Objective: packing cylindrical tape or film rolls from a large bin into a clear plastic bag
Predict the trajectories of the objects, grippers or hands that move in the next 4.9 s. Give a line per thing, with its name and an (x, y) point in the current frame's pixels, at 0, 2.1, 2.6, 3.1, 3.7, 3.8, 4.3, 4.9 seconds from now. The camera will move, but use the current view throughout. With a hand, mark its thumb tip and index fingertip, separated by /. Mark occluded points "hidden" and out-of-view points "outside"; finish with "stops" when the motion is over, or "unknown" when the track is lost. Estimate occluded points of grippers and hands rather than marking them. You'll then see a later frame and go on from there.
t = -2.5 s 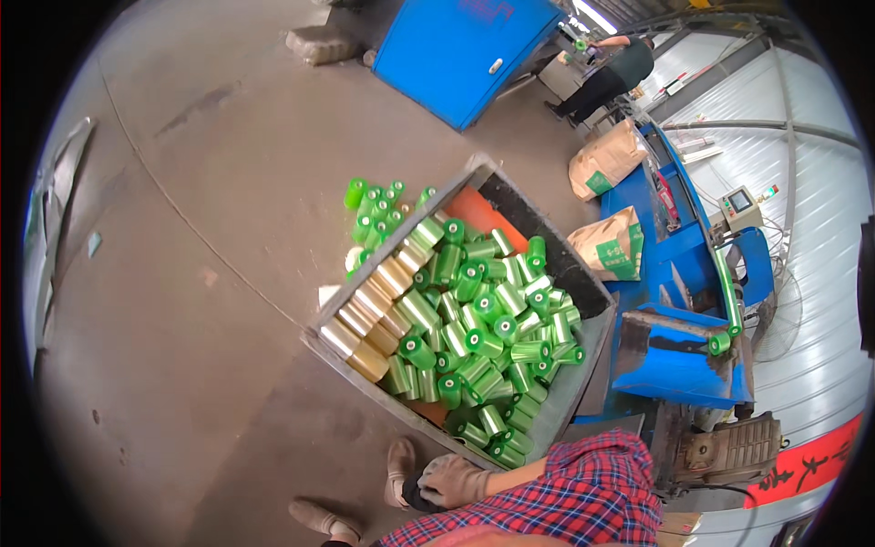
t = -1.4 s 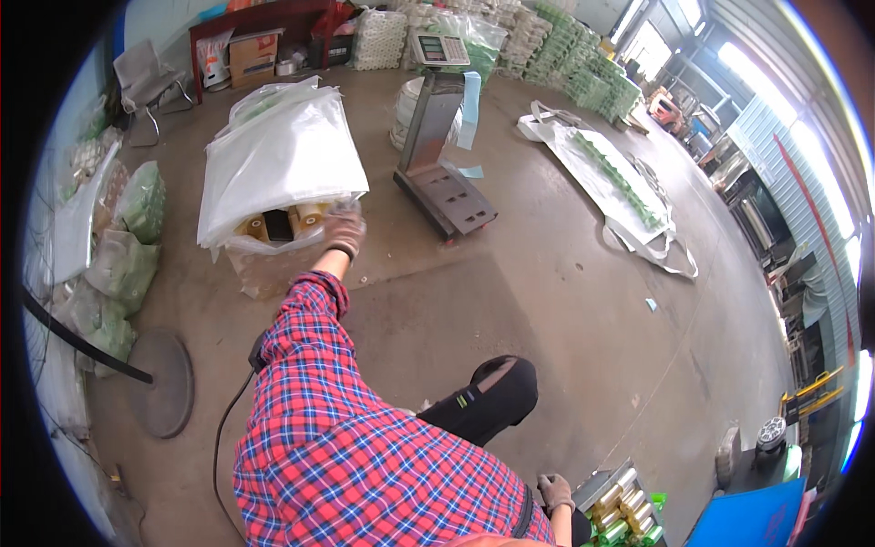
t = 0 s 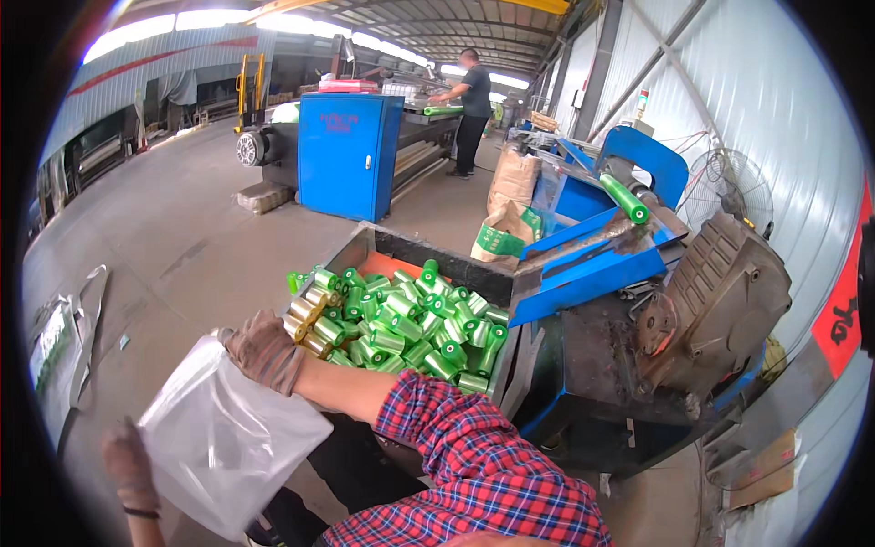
clear plastic bag: (226, 435) (310, 492) (341, 503) (298, 507) (298, 508) (293, 494) (284, 470) (272, 482)
green film roll: hidden hidden hidden hidden (368, 358) (370, 345) (327, 428) (284, 523)
left hand: (129, 431)/(123, 427) (234, 502)/(230, 503) (257, 500)/(253, 505) (295, 531)/outside (305, 523)/(291, 526) (284, 517)/(264, 506) (253, 517)/(235, 498) (220, 502)/(200, 481)

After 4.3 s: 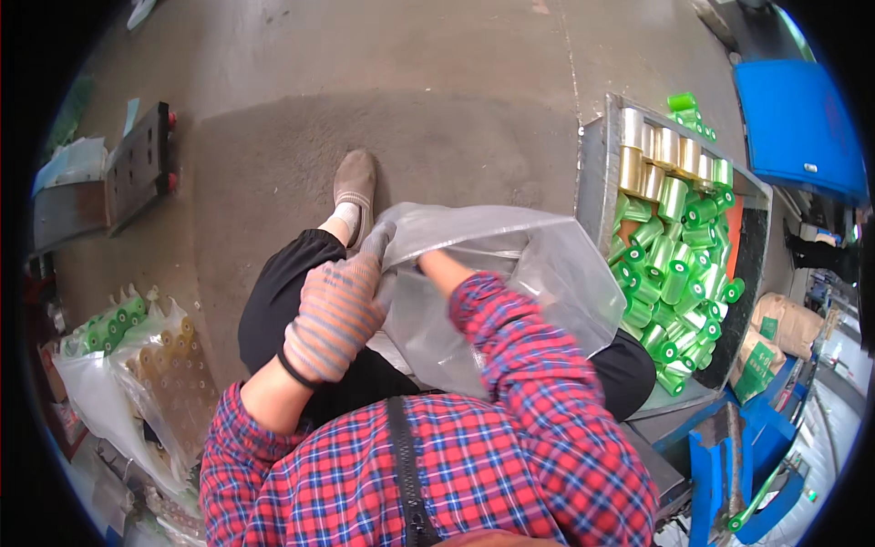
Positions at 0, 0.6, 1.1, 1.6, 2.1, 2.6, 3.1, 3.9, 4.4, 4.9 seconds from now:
clear plastic bag: (499, 287) (462, 267) (429, 260) (487, 271) (482, 278) (493, 246) (467, 232) (510, 329) (461, 271) (488, 272)
green film roll: (570, 278) (389, 261) (403, 248) stops
green film roll: (673, 198) (673, 198) (671, 190) (688, 271) (529, 254) (423, 248) stops
green film roll: hidden hidden hidden hidden hidden hidden (599, 315) (585, 336) (498, 286) hidden
left hand: (379, 279)/(385, 226) (357, 228)/(364, 174) (428, 365)/(412, 333) (398, 219)/(405, 194) (384, 260)/(383, 229) (404, 282)/(438, 204) (427, 333)/(419, 314) (587, 371)/(594, 268) (487, 323)/(492, 248) (478, 257)/(464, 247)
right hand: (389, 229)/(402, 225) (377, 249)/(396, 250) (653, 203)/(675, 207) (695, 272)/(659, 233) (403, 244)/(436, 234) (582, 251)/(590, 204) (610, 329)/(624, 323) (627, 371)/(668, 300) (582, 268)/(585, 253) (596, 307)/(601, 280)

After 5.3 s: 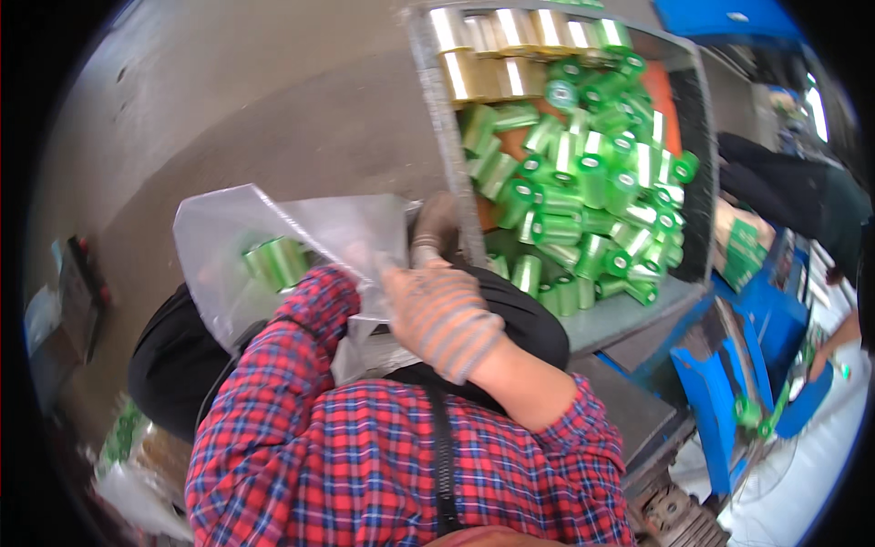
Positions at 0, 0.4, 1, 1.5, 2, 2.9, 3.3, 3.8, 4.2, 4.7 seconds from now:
clear plastic bag: (287, 260) (260, 247) (290, 255) (303, 252) (292, 277) (286, 263) (287, 268) (289, 275) (289, 277) (299, 270)
left hand: (394, 240)/(383, 235) (348, 233)/(351, 226) (259, 272)/(256, 250) (317, 275)/(314, 255) (323, 308)/(315, 284) (272, 313)/(277, 303) unknown
right hand: (394, 297)/(398, 263) (392, 200)/(420, 201) (470, 219)/(484, 210) (517, 215)/(515, 210) (525, 227)/(513, 226) (628, 167)/(649, 181) (580, 234)/(587, 234) (596, 149)/(609, 166) (579, 134)/(609, 152) (556, 108)/(570, 84)

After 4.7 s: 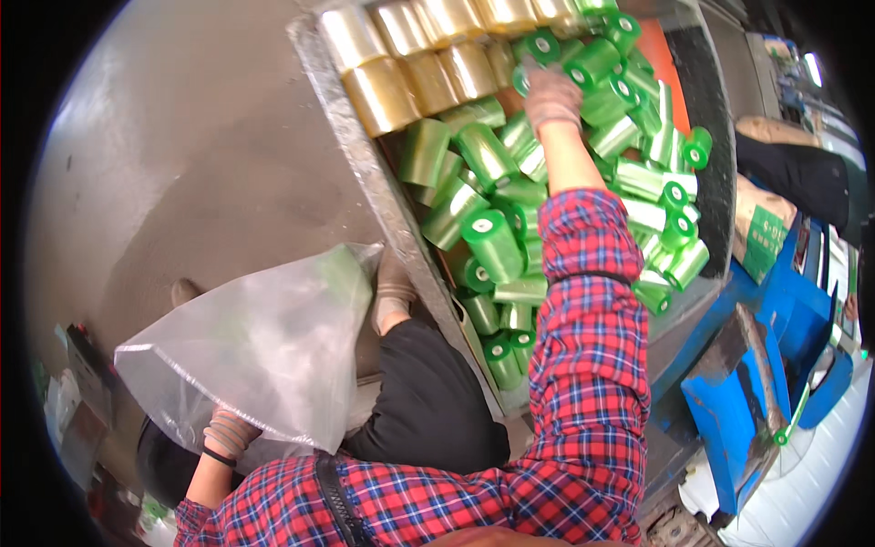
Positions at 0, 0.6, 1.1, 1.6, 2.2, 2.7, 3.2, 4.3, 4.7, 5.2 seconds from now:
clear plastic bag: (260, 353) (237, 442) (241, 409) (223, 410) (255, 336) (236, 452) (244, 393) (262, 371) stops
green film roll: (533, 78) (460, 390) (262, 412) (311, 284) (312, 299) stops
green film roll: hidden hidden hidden (408, 342) (490, 249) (314, 545) (244, 373) (216, 416) hidden hidden
green film roll: hidden hidden hidden hidden hidden hidden hidden (466, 186) (461, 242) (482, 306)
left hand: (268, 396)/(261, 384) (278, 455)/(223, 369) (304, 432)/(232, 374) (311, 274)/(285, 270) (322, 353)/(307, 337) (186, 450)/(230, 384) (179, 405)/(140, 380) (209, 419)/(199, 406) (176, 348)/(170, 343) (120, 300)/(119, 286)
right hand: (521, 95)/(535, 60) (456, 419)/(428, 356) (312, 391)/(333, 336) (324, 383)/(320, 362) (473, 256)/(519, 197) (351, 391)/(277, 428) (243, 333)/(277, 304) (448, 188)/(481, 174) (506, 238)/(516, 229) (558, 298)/(496, 248)

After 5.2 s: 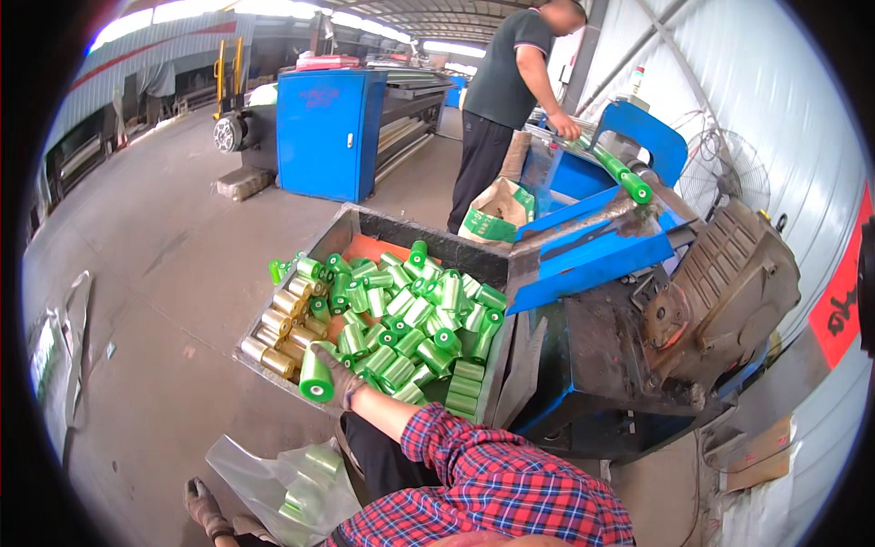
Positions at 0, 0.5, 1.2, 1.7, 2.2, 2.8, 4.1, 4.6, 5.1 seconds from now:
green film roll: (317, 372) (289, 385) (283, 391) (302, 379) (299, 383) (313, 373) (294, 387) (323, 371) (322, 374)
left hand: (197, 480)/(195, 480) (179, 501)/(178, 503) (174, 501)/(176, 504) (173, 499)/(175, 502) (173, 509)/(176, 509) (178, 499)/(180, 496) (179, 513)/(183, 515) (200, 510)/(197, 511) (211, 526)/(209, 527)
right hand: (319, 345)/(308, 355) (279, 362)/(286, 372) (287, 364)/(279, 371) (293, 359)/(296, 370) (298, 359)/(293, 362) (323, 356)/(312, 350) (286, 361)/(292, 375) (323, 384)/(317, 349) (324, 380)/(317, 366)

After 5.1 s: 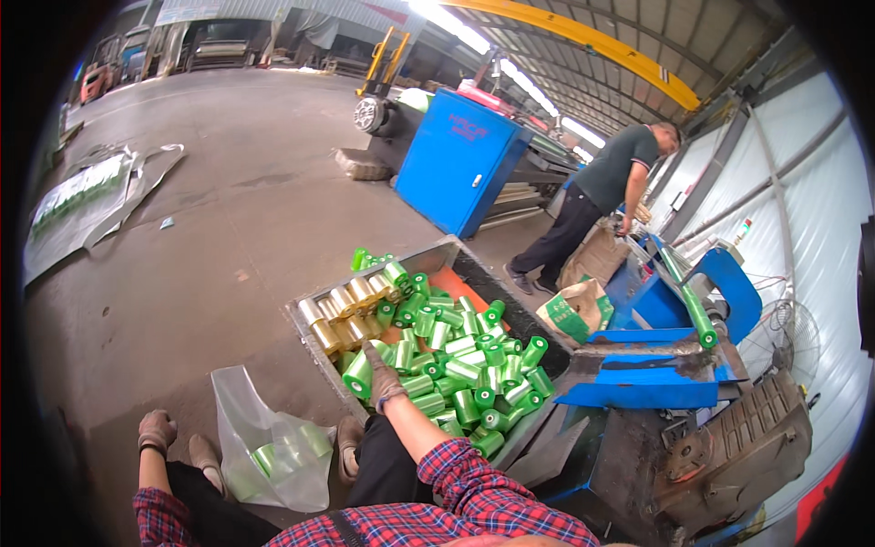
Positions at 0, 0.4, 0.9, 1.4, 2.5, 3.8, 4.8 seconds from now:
green film roll: (366, 369) (369, 369) (368, 368) (364, 369) (362, 373) (282, 448) (275, 441)
left hand: (172, 424)/(168, 423) (174, 426)/(171, 426) (170, 431)/(168, 430) (170, 432)/(168, 432) (328, 451)/(323, 430) (278, 518)/(277, 516) (293, 483)/(279, 490)
right hand: (366, 375)/(365, 360) (380, 387)/(370, 348) (367, 351)/(371, 362) (367, 368)/(370, 355) (368, 353)/(356, 357) (266, 448)/(299, 440) (369, 398)/(373, 377)

